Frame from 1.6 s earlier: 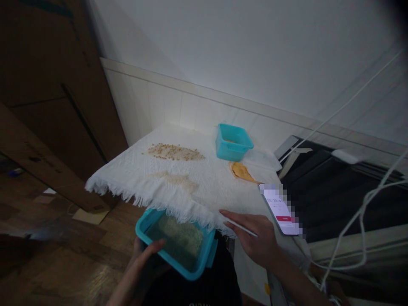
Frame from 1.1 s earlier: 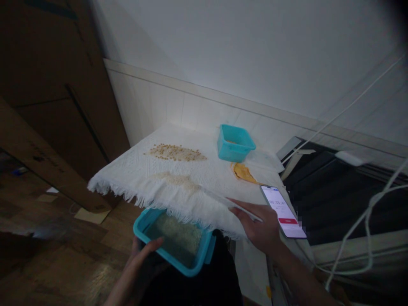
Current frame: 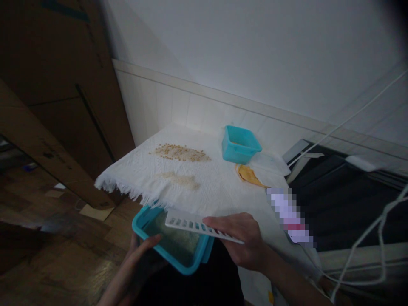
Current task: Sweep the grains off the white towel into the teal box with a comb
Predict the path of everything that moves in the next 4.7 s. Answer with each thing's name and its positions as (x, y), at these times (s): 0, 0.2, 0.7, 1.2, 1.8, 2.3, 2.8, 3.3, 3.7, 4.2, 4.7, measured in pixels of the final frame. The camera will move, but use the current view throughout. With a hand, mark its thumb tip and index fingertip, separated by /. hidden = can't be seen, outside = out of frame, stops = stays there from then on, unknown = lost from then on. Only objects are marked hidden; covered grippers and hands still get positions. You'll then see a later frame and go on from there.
teal plastic box of rice: (172, 237) (172, 236) (166, 234) (160, 229) (163, 232) (163, 230) (168, 231) (165, 231) stops
white plastic comb: (201, 226) (220, 206) (209, 189) (189, 186) (180, 218) (227, 185) (212, 215) (207, 197) (189, 212) (212, 176) (211, 186)
left hand: (163, 230)/(149, 219) (162, 229)/(148, 220) (157, 227)/(143, 217) (152, 224)/(140, 215) (153, 225)/(142, 216) (155, 226)/(139, 214) (157, 225)/(142, 215) (157, 227)/(141, 214) (155, 230)/(141, 213) (152, 226)/(141, 212) (156, 234)/(143, 213)
right hand: (219, 230)/(202, 221) (229, 211)/(217, 208) (214, 193)/(209, 196) (197, 191)/(189, 191) (197, 224)/(181, 218) (234, 189)/(229, 191) (223, 219)/(211, 215) (215, 201)/(206, 200) (203, 219)/(188, 212) (218, 179)/(214, 180) (217, 188)/(211, 188)

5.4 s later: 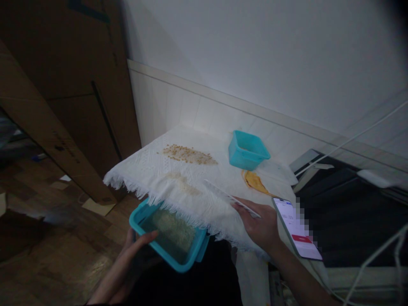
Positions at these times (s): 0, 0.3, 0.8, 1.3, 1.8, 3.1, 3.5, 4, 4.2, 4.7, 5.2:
teal plastic box of rice: (169, 234) (169, 234) (166, 232) (164, 230) (158, 230) (155, 228) (157, 226) (152, 223) (152, 222) (151, 224) (144, 220)
white plastic comb: (229, 198) (222, 222) (218, 205) (212, 214) (192, 224) (204, 187) (189, 215) (191, 174) (188, 183) (171, 216) (163, 190)
left hand: (160, 229)/(149, 211) (161, 227)/(149, 210) (156, 227)/(146, 212) (153, 225)/(145, 214) (149, 226)/(141, 215) (145, 222)/(138, 215) (145, 222)/(139, 211) (141, 219)/(135, 210) (139, 217)/(134, 209) (138, 219)/(132, 213) (132, 216)/(127, 209)
right hand: (235, 204)/(224, 200) (236, 225)/(222, 218) (229, 209)/(218, 204) (222, 217)/(210, 210) (215, 230)/(198, 219) (211, 190)/(203, 189) (205, 221)/(189, 210) (197, 178)/(191, 176) (195, 189)/(187, 186) (186, 217)/(171, 208) (174, 196)/(163, 189)

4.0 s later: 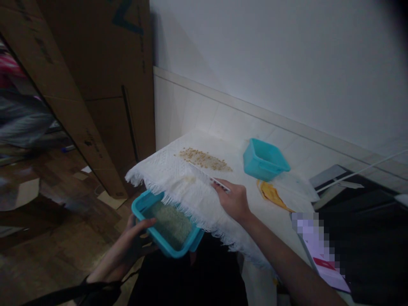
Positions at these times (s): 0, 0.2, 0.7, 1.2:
teal plastic box of rice: (168, 223) (167, 221) (167, 223) (161, 218)
white plastic comb: (209, 178) (206, 188) (193, 219) (182, 192)
left hand: (159, 217)/(152, 208) (157, 215)/(151, 206) (156, 217)/(149, 209) (151, 213)/(145, 206)
right hand: (215, 183)/(209, 180) (213, 194)/(205, 190) (207, 222)/(194, 211) (192, 198)/(182, 190)

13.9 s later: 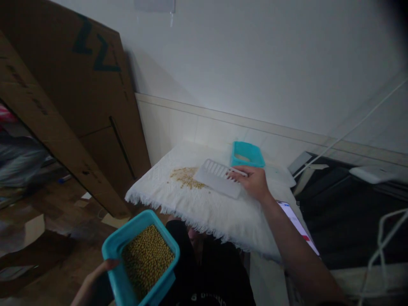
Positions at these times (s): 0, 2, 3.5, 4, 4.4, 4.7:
teal plastic box of soybeans: (142, 262) (188, 259) hidden (191, 257) stops
white plastic comb: (220, 178) (207, 175) (215, 188) (210, 181) (206, 190) (206, 192)
left hand: (122, 257)/(126, 250) (173, 242)/(173, 231) unknown
right hand: (228, 173)/(228, 170) (213, 184)/(208, 178) (223, 200)/(220, 194) (222, 185)/(216, 181) (219, 194)/(211, 191) (220, 197)/(211, 193)

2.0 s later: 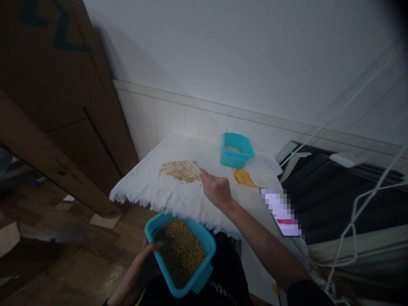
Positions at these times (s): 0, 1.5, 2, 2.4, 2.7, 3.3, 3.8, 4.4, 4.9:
white plastic comb: (196, 168) (205, 182) (199, 174) (196, 184) (196, 186) (202, 188) (202, 190) (199, 190) (197, 188)
right hand: (203, 177)/(198, 171) (213, 193)/(210, 187) (211, 177)/(205, 174) (209, 187)/(201, 185) (210, 189)/(201, 187) (214, 191)/(206, 188) (217, 191)/(208, 190) (213, 191)/(204, 189) (210, 191)/(202, 186)

